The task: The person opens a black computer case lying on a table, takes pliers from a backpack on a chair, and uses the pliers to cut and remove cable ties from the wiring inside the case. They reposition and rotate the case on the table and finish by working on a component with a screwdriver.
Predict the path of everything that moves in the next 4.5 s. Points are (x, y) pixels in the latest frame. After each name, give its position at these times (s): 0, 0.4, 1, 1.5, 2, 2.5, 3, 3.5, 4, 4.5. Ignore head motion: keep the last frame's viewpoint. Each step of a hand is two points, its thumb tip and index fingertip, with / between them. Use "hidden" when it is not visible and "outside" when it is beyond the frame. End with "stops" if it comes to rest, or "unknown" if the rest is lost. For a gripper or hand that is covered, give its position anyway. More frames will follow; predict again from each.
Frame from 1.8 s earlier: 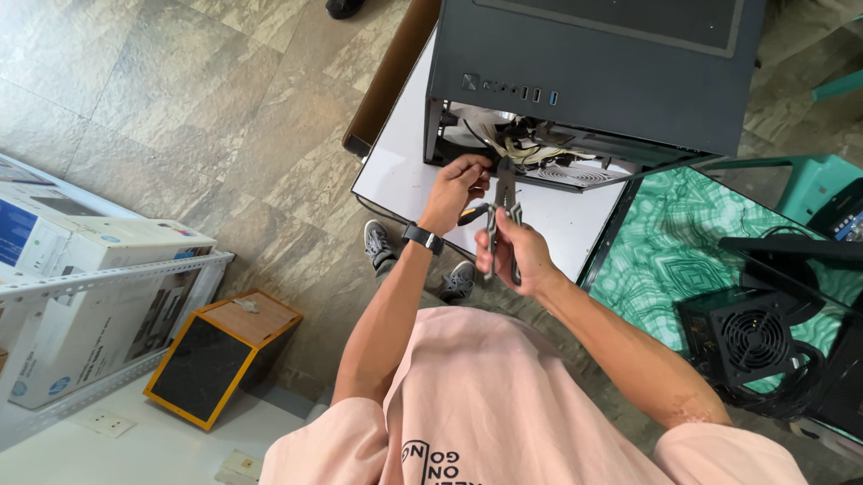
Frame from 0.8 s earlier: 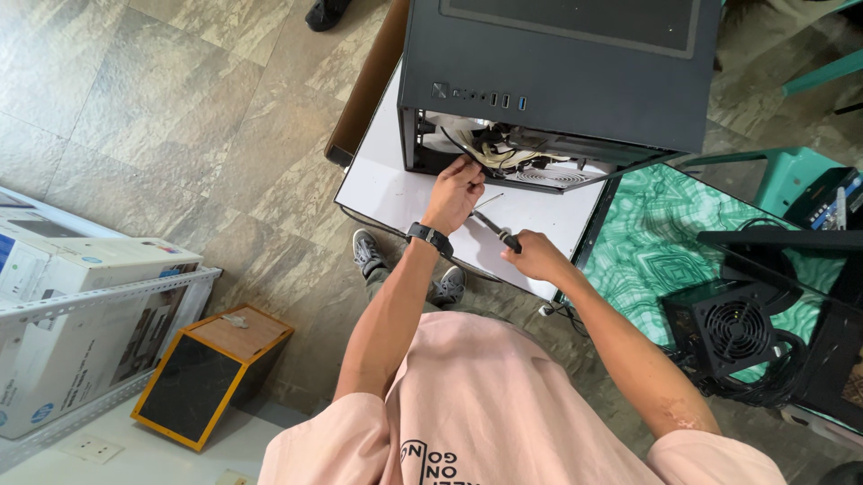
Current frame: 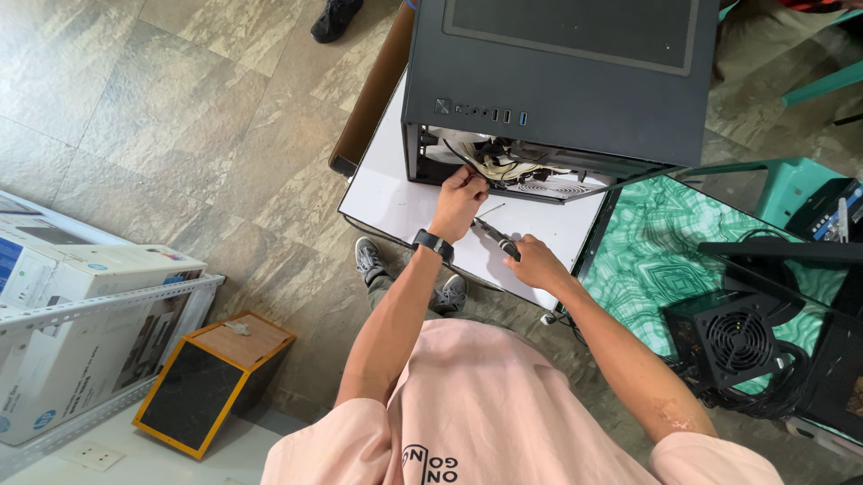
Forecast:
left hand: (485, 177)/(487, 171) (489, 179)/(484, 179) (498, 189)/(487, 196) (476, 165)/(480, 178) (484, 177)/(484, 184) (482, 170)/(477, 179) (477, 176)/(473, 186) (480, 175)/(474, 187) (488, 181)/(483, 161) (479, 228)/(489, 224)
right hand: (501, 259)/(514, 256) (500, 258)/(513, 250) (499, 258)/(509, 247) (507, 259)/(514, 241) (504, 255)/(513, 239) (502, 256)/(513, 244) (501, 255)/(511, 244) (504, 254)/(514, 243) (504, 253)/(512, 241) (509, 244)/(513, 230)

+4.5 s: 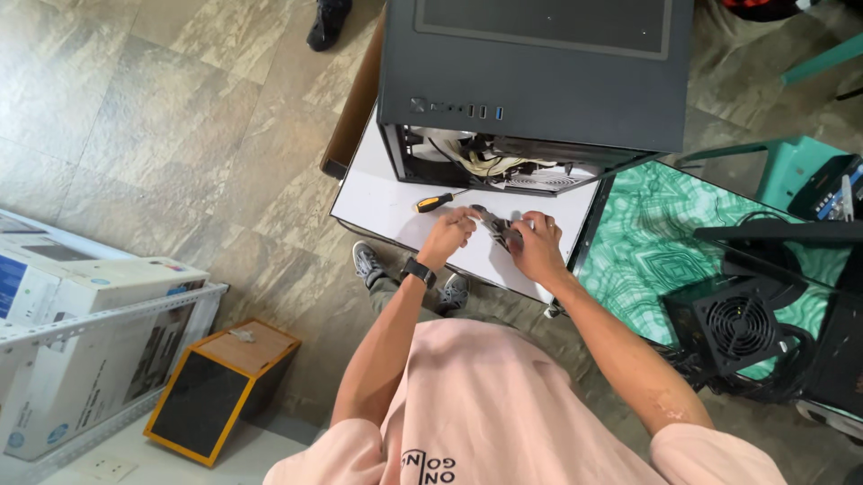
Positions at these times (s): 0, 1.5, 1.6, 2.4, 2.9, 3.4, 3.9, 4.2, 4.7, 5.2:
bundle of white and cream cables: (485, 163) (485, 163) (485, 163) (493, 169) (480, 171) (491, 167) (492, 177) (490, 177) (504, 185) (497, 174)
left hand: (473, 225)/(483, 220) (445, 166)/(449, 165) (450, 155)/(455, 154) (450, 184)/(452, 183) (434, 154)/(435, 154) (454, 172)/(469, 178) (446, 163)/(451, 162) (435, 166)/(436, 151) (476, 203)/(485, 204) (490, 197)/(497, 181)
right hand: (504, 239)/(507, 224) (485, 218)/(481, 214) (473, 210)/(469, 207) (436, 169)/(453, 163) (445, 186)/(457, 184) (440, 178)/(454, 156) (460, 208)/(469, 204) (460, 202)/(470, 205) (465, 248)/(466, 244) (497, 234)/(489, 225)

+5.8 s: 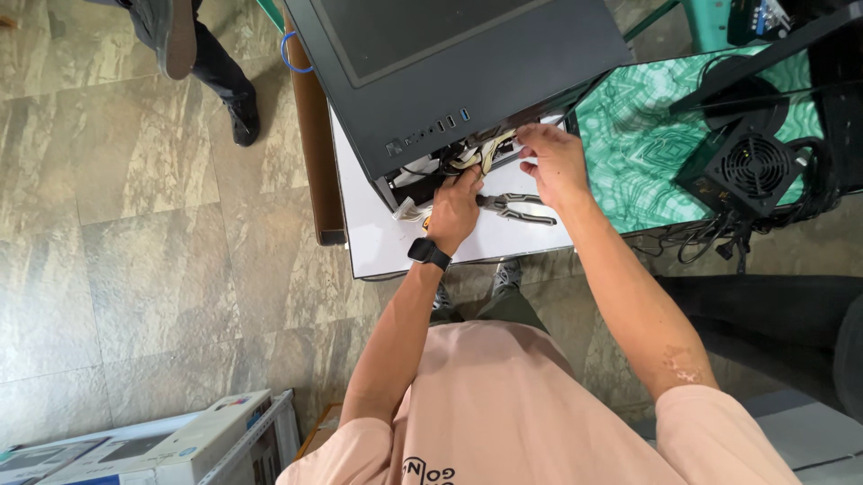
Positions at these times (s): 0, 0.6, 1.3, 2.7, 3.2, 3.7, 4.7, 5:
bundle of white and cream cables: (483, 155) (479, 161) (495, 149) (498, 166) (493, 187) (494, 187) (501, 176) (502, 174)
left hand: (478, 184)/(480, 169) (466, 202)/(466, 182) (474, 179)/(478, 147) (469, 215)/(488, 190) (455, 213)/(451, 186) (450, 223)/(453, 206) (455, 237)/(455, 223) (469, 225)/(452, 206)
right hand: (521, 135)/(523, 135) (514, 140)/(509, 140) (511, 158)/(518, 151) (511, 175)/(532, 148) (520, 220)/(534, 213) (519, 220)/(531, 220) (540, 174)/(541, 158) (535, 155)/(539, 155)

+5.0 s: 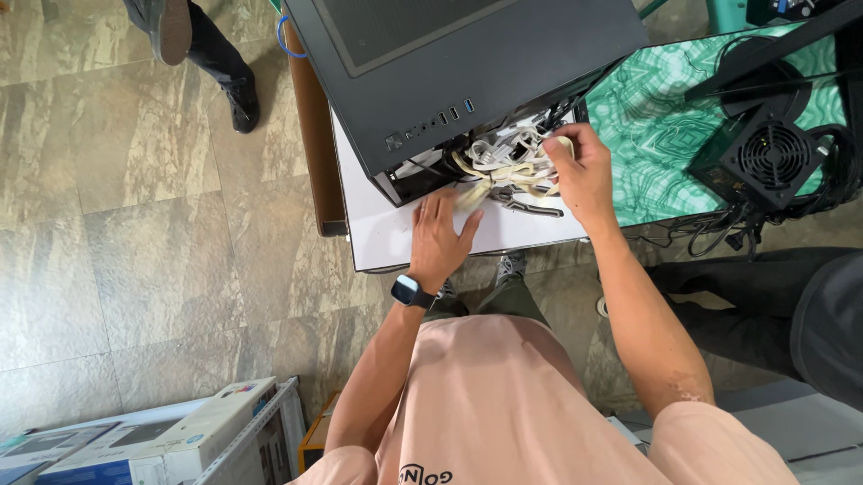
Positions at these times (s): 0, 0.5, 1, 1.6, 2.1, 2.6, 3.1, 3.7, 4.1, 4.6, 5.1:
grey-handled pliers: (518, 199) (518, 199) (518, 199) (583, 199) (610, 182) (591, 187) (651, 199) stops
bundle of white and cream cables: (512, 162) (516, 169) (514, 165) (502, 170) (498, 184) (495, 187) (500, 184) (488, 170) (488, 170) (477, 169) (482, 180)
left hand: (478, 215)/(460, 195) (495, 187)/(481, 157) (485, 192)/(471, 157) (566, 175)/(542, 133) (534, 219)/(526, 197) (532, 232)/(523, 224) (540, 215)/(534, 220) (542, 173)/(541, 162) (536, 179)/(535, 171) (524, 183)/(525, 178) (525, 205)/(520, 196)
right hand: (548, 142)/(552, 142) (566, 159)/(561, 144) (516, 229)/(522, 195) (547, 215)/(555, 213) (568, 199)/(570, 199) (563, 208)/(564, 190) (551, 146)/(551, 160) (541, 148)/(544, 171) (532, 149)/(540, 168) (526, 153)/(532, 170) (541, 147)/(555, 167)

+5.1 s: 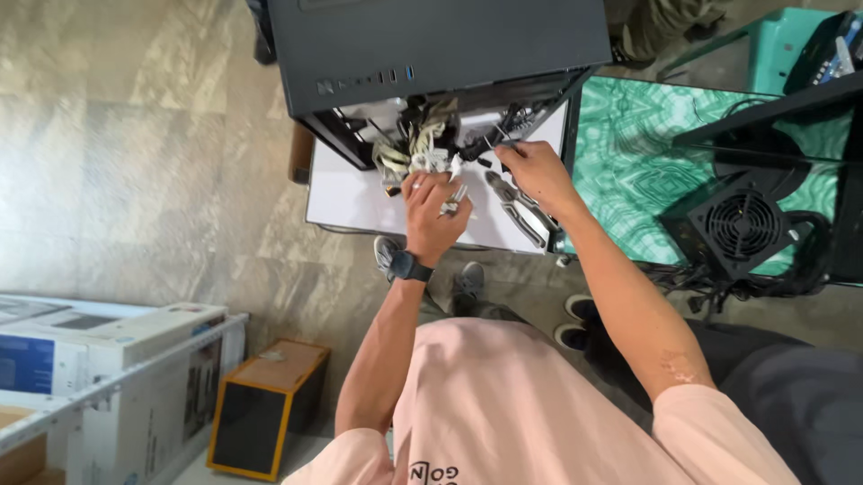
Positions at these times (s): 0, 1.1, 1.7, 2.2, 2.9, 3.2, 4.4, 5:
grey-handled pliers: (519, 206) (509, 201) (492, 220) (493, 222) (479, 216) (473, 211) (490, 205) (490, 206)
left hand: (463, 200)/(458, 189) (442, 179)/(430, 146) (450, 179)/(418, 139) (450, 185)/(421, 138) (446, 191)/(425, 145) (444, 189)/(427, 147) (433, 170)/(417, 147) (432, 171)/(417, 146)
right hand: (498, 148)/(508, 174) (514, 222)/(524, 198) (481, 232)/(482, 237) (485, 226)/(487, 234) (469, 216)/(470, 226) (467, 212)/(462, 223) (479, 216)/(497, 231) (483, 217)/(499, 235)

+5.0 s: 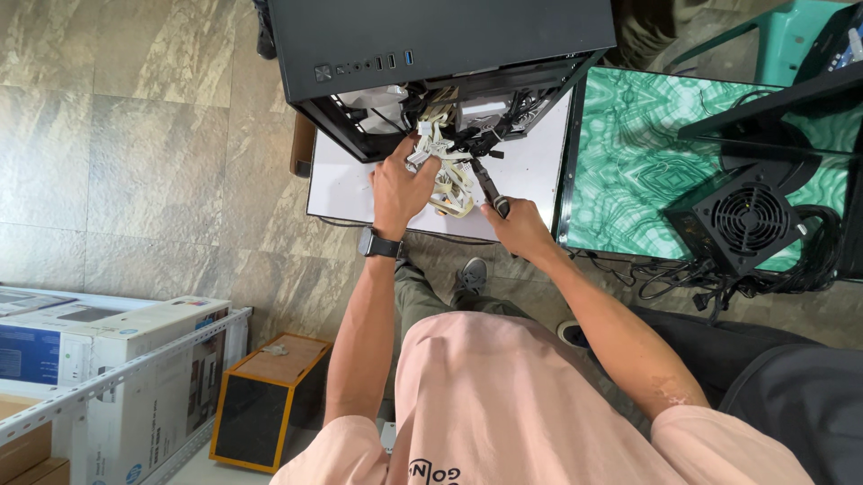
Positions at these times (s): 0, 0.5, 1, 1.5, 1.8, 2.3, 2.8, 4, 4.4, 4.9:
grey-handled pliers: (494, 197) (510, 189) (512, 180) (519, 202) (519, 202) (519, 202) (519, 202) (519, 202) (519, 202) hidden
bundle of white and cream cables: (442, 162) (426, 168) (427, 171) (433, 166) (433, 170) (436, 151) (444, 163) (464, 176) (468, 158) (464, 148)
left hand: (434, 160)/(420, 135) (412, 165)/(415, 132) (409, 183)/(390, 152) (411, 194)/(422, 186) (410, 183)/(408, 176) (481, 190)/(470, 181) (446, 172)/(457, 178) (482, 119)/(465, 96) (464, 139)/(466, 140) (467, 126)/(469, 117)
right hand: (486, 209)/(502, 228) (510, 204)/(525, 193) (510, 199)/(527, 187) (479, 153)/(483, 139) (493, 161)/(491, 142) (483, 168)/(490, 136) (472, 163)/(485, 146) (529, 150)/(537, 127) (508, 124)/(502, 109) (482, 84)/(476, 88)

